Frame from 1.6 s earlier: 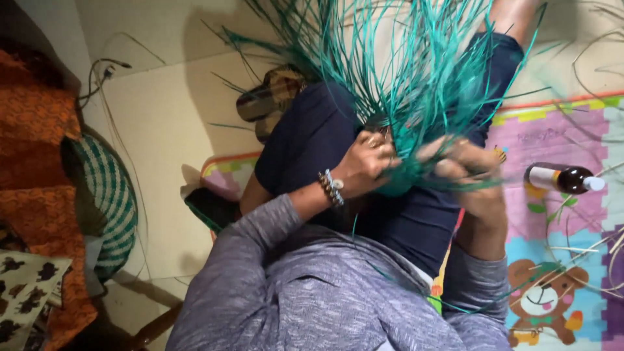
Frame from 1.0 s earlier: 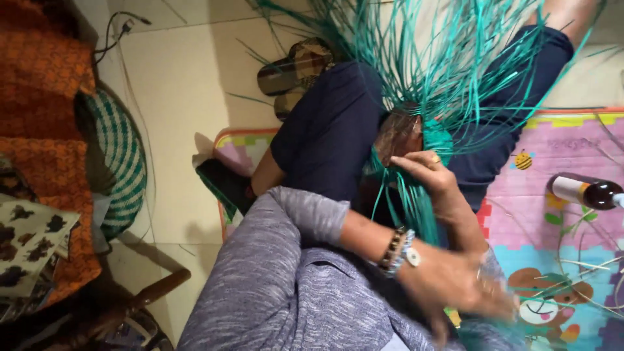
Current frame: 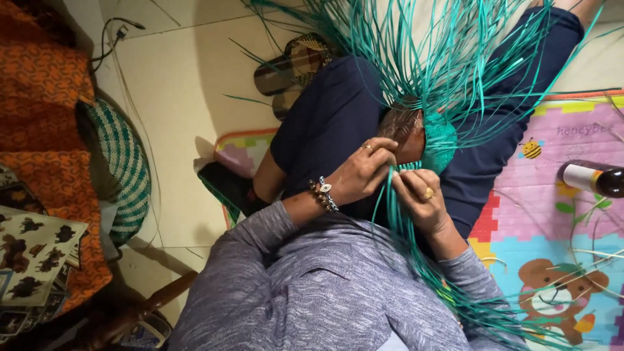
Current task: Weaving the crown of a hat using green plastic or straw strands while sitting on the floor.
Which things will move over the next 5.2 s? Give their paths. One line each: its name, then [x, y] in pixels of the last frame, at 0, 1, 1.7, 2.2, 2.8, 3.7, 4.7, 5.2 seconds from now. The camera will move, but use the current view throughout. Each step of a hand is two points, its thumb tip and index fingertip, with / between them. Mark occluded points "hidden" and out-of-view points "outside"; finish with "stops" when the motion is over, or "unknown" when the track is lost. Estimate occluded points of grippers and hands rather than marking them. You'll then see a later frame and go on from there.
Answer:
left hand: [389, 166]/[393, 163] [393, 168]/[401, 164] [392, 169]/[401, 163] [390, 168]/[404, 162] [395, 168]/[406, 162] [389, 166]/[405, 161] [409, 164]/[408, 154] [457, 32]/[457, 31]
right hand: [393, 181]/[389, 177] [401, 174]/[401, 170] [401, 182]/[399, 178] [403, 178]/[403, 172] [408, 184]/[405, 173] [403, 182]/[407, 171] [417, 180]/[420, 175] [410, 252]/[410, 245]

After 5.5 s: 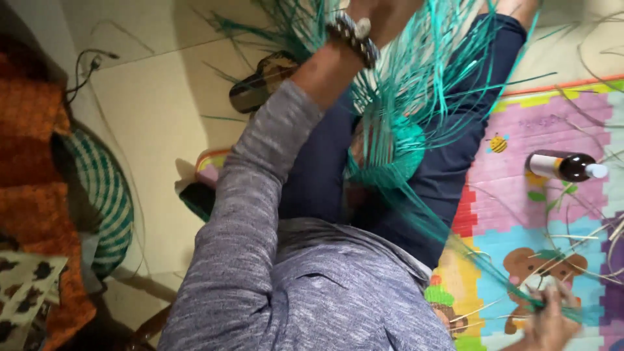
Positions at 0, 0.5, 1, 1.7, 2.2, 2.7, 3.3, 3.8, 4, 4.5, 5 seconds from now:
partly woven green hat crown with loose strands: [388, 151] [387, 148] [393, 152] [389, 149] [381, 143] [378, 138] [384, 133] [391, 137] [391, 153] [392, 149] [385, 156]
right hand: [543, 276]/[552, 273] [419, 174]/[419, 162] [402, 165]/[412, 181] [387, 197]/[384, 191] [380, 166]/[376, 155] [362, 173]/[360, 172] [355, 178]/[355, 149] [370, 162]/[364, 151] [368, 181]/[360, 166] [458, 287]/[450, 268] [380, 190]/[375, 205]

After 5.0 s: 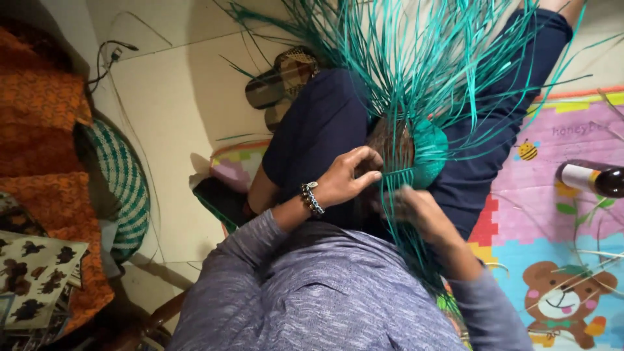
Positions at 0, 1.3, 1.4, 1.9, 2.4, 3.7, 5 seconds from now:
partly woven green hat crown with loose strands: [409, 154] [409, 157] [412, 156] [410, 152] [400, 142] stops
left hand: [380, 177]/[379, 163] [418, 167]/[402, 141] [419, 165]/[403, 144] [419, 163]/[407, 145] [485, 319]/[540, 292] [381, 169]/[387, 166] [388, 170]/[392, 165]
right hand: [402, 190]/[396, 204] [497, 109]/[465, 124] [453, 128]/[446, 125] [438, 144]/[445, 116] [431, 152]/[406, 135] [386, 175]/[387, 167] [395, 178]/[392, 178]

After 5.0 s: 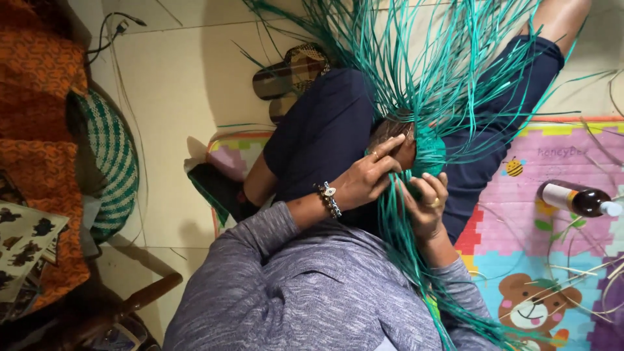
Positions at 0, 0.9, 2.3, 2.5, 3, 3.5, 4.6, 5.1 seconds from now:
partly woven green hat crown with loose strands: [409, 150] [404, 150] [405, 158] [403, 159] [409, 158] [396, 168] [404, 163] [406, 166]
left hand: [394, 176]/[399, 171] [390, 172]/[402, 166] [392, 184]/[399, 170] [404, 175]/[408, 169] [432, 62]/[439, 51] [456, 50]/outside [395, 182]/[384, 143] [396, 182]/[384, 142]
right hand: [398, 185]/[396, 184] [404, 179]/[405, 174] [408, 183]/[405, 175] [408, 184]/[406, 184] [369, 257]/[375, 234] [533, 324]/[538, 339] [444, 170]/[447, 167] [539, 179]/[531, 177]

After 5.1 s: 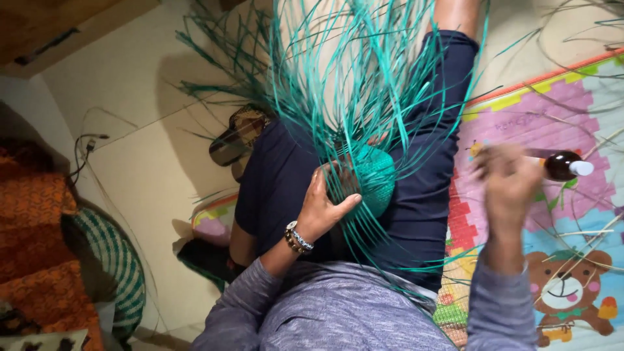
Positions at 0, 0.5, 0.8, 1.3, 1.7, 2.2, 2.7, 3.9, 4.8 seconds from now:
partly woven green hat crown with loose strands: [363, 179] [360, 177] [363, 177] [362, 180] [360, 177] [356, 174] [355, 168] [366, 168] [371, 179]
left hand: [358, 197]/[335, 164] [358, 199]/[336, 167] [362, 199]/[341, 166] [359, 191]/[338, 168] [337, 203]/[329, 198] [332, 202]/[335, 195] [331, 197]/[332, 190] [239, 192]/[232, 197] [348, 202]/[344, 194]
right hand: [487, 150]/[479, 150] [372, 192]/[374, 195] [375, 195]/[378, 198] [319, 249]/[319, 245] [298, 266]/[299, 273] [372, 198]/[362, 189] [343, 201]/[336, 202] [345, 199]/[336, 188] [383, 212]/[375, 221]

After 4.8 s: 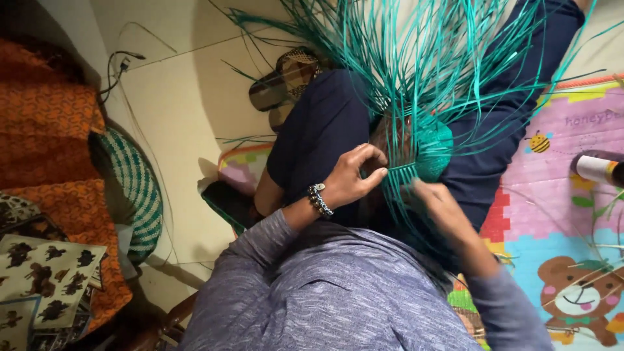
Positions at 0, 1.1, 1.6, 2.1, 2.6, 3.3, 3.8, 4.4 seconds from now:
partly woven green hat crown with loose strands: [413, 151] [409, 148] [411, 145] [416, 148] [410, 151] [405, 148] [398, 140] [404, 137]
left hand: [386, 170]/[384, 161] [398, 168]/[393, 132] [399, 156]/[396, 126] [405, 166]/[402, 123] [415, 164]/[392, 140] [407, 162]/[407, 148] [472, 233]/[487, 229] [378, 167]/[381, 160]
right hand: [416, 189]/[404, 197] outside/[492, 27] [381, 187]/[385, 188] [556, 272]/[549, 277] [437, 118]/[425, 94] [454, 149]/[447, 126] [430, 124]/[413, 118] [391, 184]/[384, 175]

